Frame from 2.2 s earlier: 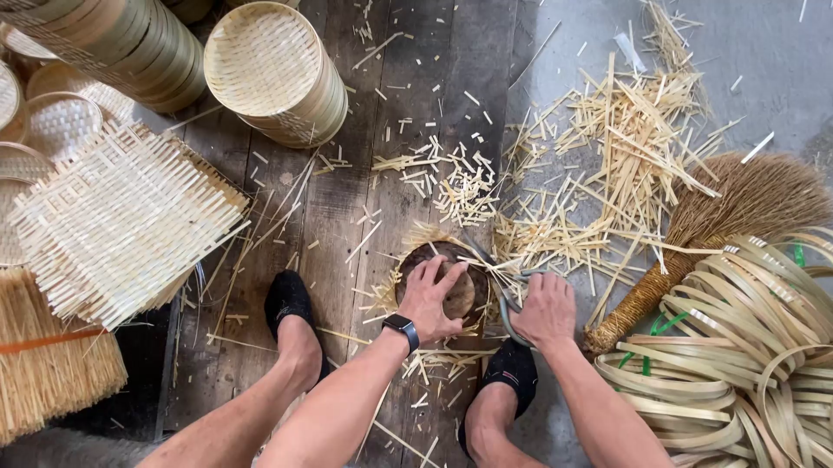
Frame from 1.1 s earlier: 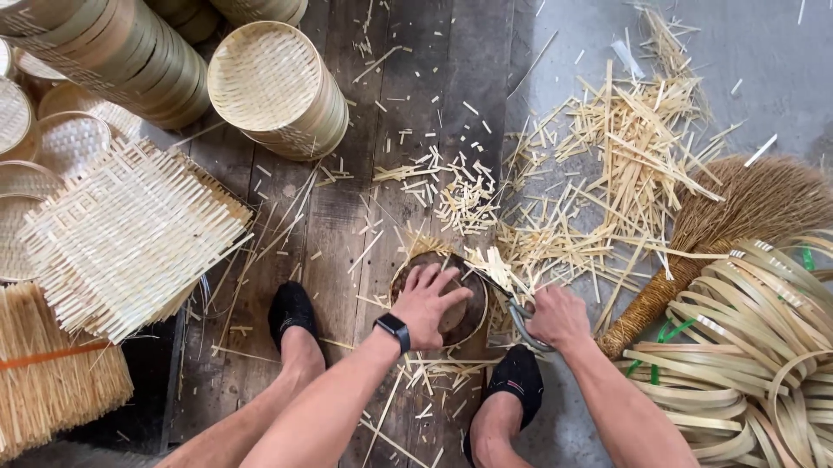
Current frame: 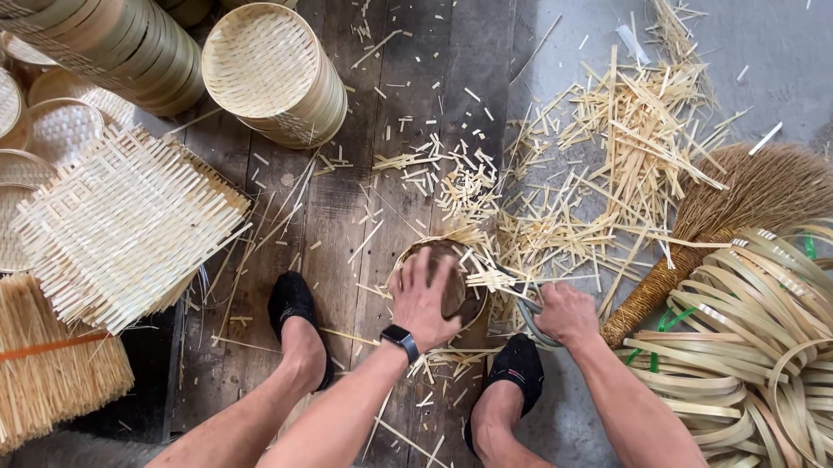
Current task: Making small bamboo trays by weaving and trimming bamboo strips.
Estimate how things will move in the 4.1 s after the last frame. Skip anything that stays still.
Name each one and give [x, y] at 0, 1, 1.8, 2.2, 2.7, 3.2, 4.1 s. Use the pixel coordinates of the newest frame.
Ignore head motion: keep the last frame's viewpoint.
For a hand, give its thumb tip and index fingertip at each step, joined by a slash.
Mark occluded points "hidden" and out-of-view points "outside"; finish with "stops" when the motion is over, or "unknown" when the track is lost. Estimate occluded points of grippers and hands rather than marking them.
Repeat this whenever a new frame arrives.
large metal scissors: [523, 295] [525, 291] [526, 288] [534, 293] [534, 296] [593, 274] [583, 274]
round dark wooden mold: [441, 285] [449, 289] [446, 283] [442, 285] [444, 291] [452, 295] [452, 301]
round woven bamboo tray: [440, 285] [448, 289] [445, 283] [440, 284] [443, 291] [451, 295] [452, 300]
left hand: [451, 322]/[447, 253] [457, 316]/[462, 262] [465, 311]/[451, 253] [465, 315]/[450, 251] [445, 327]/[469, 272] [447, 259]/[430, 236] [457, 259]/[447, 253]
right hand: [539, 307]/[547, 299] [548, 298]/[554, 285] [528, 303]/[558, 282] [543, 298]/[554, 293] [546, 305]/[552, 291] [584, 300]/[607, 307] [569, 303]/[587, 294]

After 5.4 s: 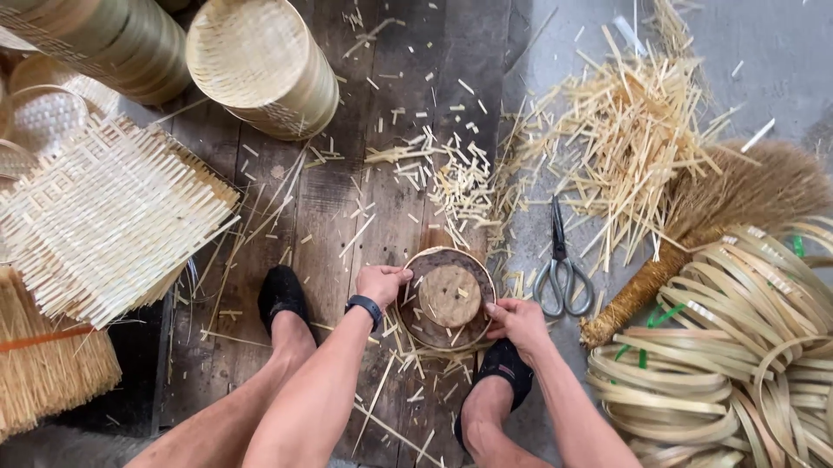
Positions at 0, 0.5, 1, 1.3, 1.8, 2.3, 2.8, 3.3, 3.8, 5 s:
round dark wooden mold: [446, 299] [446, 284] [465, 278] [470, 267] [477, 270] [480, 270] [495, 281] [474, 273] hidden hidden
round woven bamboo tray: [446, 299] [444, 285] [448, 274] [461, 253] [473, 256] [475, 258] [397, 234] [381, 255] [424, 278] [430, 273]
left hand: [410, 273]/[401, 271] [408, 296]/[416, 299] [426, 275]/[429, 254] [433, 261]/[436, 248] [455, 258]/[456, 249] [465, 257]/[466, 248] [353, 206]/[362, 223] [337, 213]/[348, 220] [412, 238]/[403, 225] [388, 258]/[390, 255]
right hand: [488, 308]/[487, 312] [478, 318]/[473, 321] [448, 296]/[491, 257] [451, 280]/[480, 269] [465, 281]/[466, 278] [473, 284]/[465, 278] [519, 294]/[492, 286] [516, 285]/[495, 278] [479, 292]/[484, 282] [481, 295]/[484, 290]

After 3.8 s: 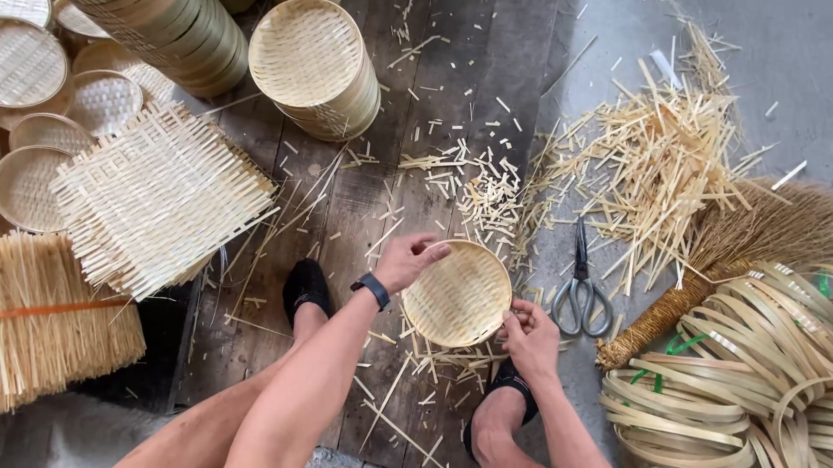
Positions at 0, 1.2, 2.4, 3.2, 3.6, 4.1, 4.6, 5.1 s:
round dark wooden mold: hidden hidden [478, 299] [478, 299] [475, 275] [470, 266] hidden hidden
round woven bamboo tray: [456, 292] [461, 288] [400, 132] [296, 57] [310, 49] stops
square woven bamboo mat: [161, 200] [161, 200] [161, 200] [161, 200] [170, 194] [170, 169] [461, 293] [463, 291]
left hand: [446, 251]/[436, 238] [418, 268]/[419, 265] [367, 186]/[380, 169] [306, 117]/[310, 107] [242, 255]/[215, 211] [163, 187]/[174, 194] [452, 338]/[459, 305] [429, 279]/[421, 270]
right hand: [505, 313]/[510, 304] [506, 316]/[509, 311] [536, 340]/[530, 338] [545, 339]/[542, 340] [504, 307]/[502, 312] [538, 314]/[531, 313] [517, 302]/[521, 297] [516, 303]/[523, 297]

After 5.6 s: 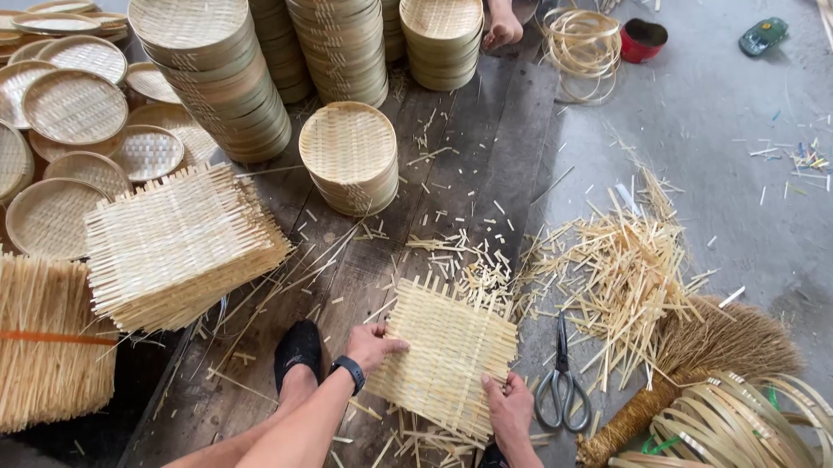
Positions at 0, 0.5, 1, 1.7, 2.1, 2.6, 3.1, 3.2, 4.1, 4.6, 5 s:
square woven bamboo mat: [442, 358] [443, 355] [445, 346] [457, 348] stops
bamboo rim hoop: hidden hidden hidden hidden [659, 371] outside [539, 462] [534, 456] [487, 389] [479, 391] [461, 355]
left hand: [405, 345]/[399, 337] [423, 402]/[407, 413] [420, 393]/[417, 396] [470, 419]/[468, 420] [589, 413]/[574, 383] [522, 391]/[538, 395] [483, 344]/[465, 420] [478, 343]/[466, 420] [442, 298]/[439, 325] [445, 302]/[434, 328] [426, 320]/[424, 319]
right hand: [485, 377]/[491, 375] [484, 376]/[491, 371] [486, 370]/[496, 365] outside [653, 464]/[651, 456] [564, 442]/[565, 408] [494, 441]/[494, 426] [489, 436]/[491, 423] [576, 351]/[548, 370] [556, 354]/[540, 376] [510, 367]/[518, 364]

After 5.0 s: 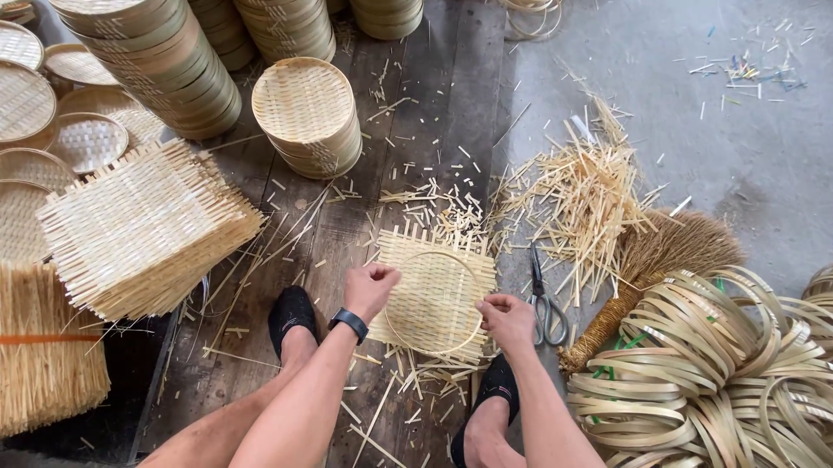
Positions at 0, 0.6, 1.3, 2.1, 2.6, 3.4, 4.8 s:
left hand: [396, 274]/[394, 274] [383, 284]/[384, 278] [386, 286]/[379, 277] [383, 291]/[382, 282] [391, 280]/[385, 272] [425, 247]/[426, 247] [411, 318]/[434, 309]
right hand: [479, 304]/[485, 301] [470, 305]/[477, 298] [471, 298]/[477, 294] [471, 301]/[477, 298] [467, 286]/[476, 282] [420, 325]/[424, 343] [558, 347]/[558, 346]

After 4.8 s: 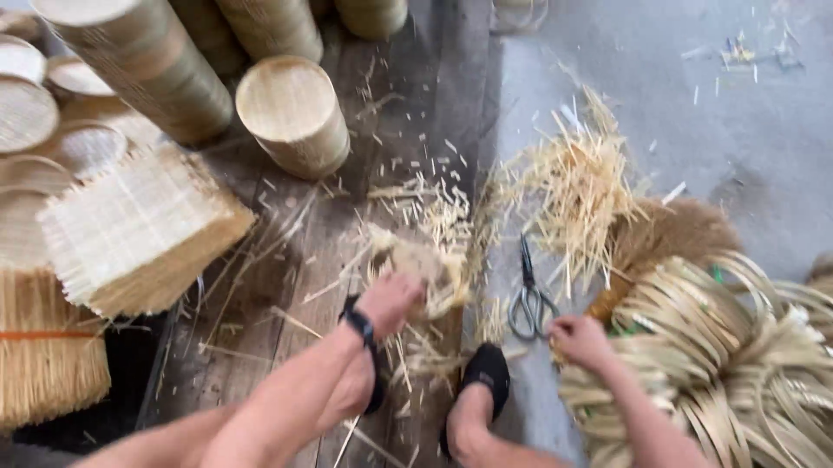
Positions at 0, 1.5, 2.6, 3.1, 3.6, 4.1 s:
large metal scissors: [530, 294] [463, 312] [498, 309] [495, 306] [495, 298] [497, 294]
round dark wooden mold: [416, 266] [411, 283] [431, 296] [431, 300] [430, 287] [433, 284]
square woven bamboo mat: [416, 273] [403, 287] [422, 295] [421, 297] [421, 286] [427, 285]
bamboo rim hoop: hidden [408, 284] [425, 297] [425, 299] [425, 287] [429, 285]
left hand: [395, 305]/[418, 295] [423, 310]/[407, 257] [433, 325]/[435, 267] [428, 328]/[440, 271] [451, 305]/[413, 259] [452, 307]/[414, 259]
right hand: [549, 330]/[551, 329] [448, 325]/[463, 339] [510, 312]/[517, 308] [491, 315]/[515, 301] [491, 310]/[512, 294] [495, 307]/[516, 295]

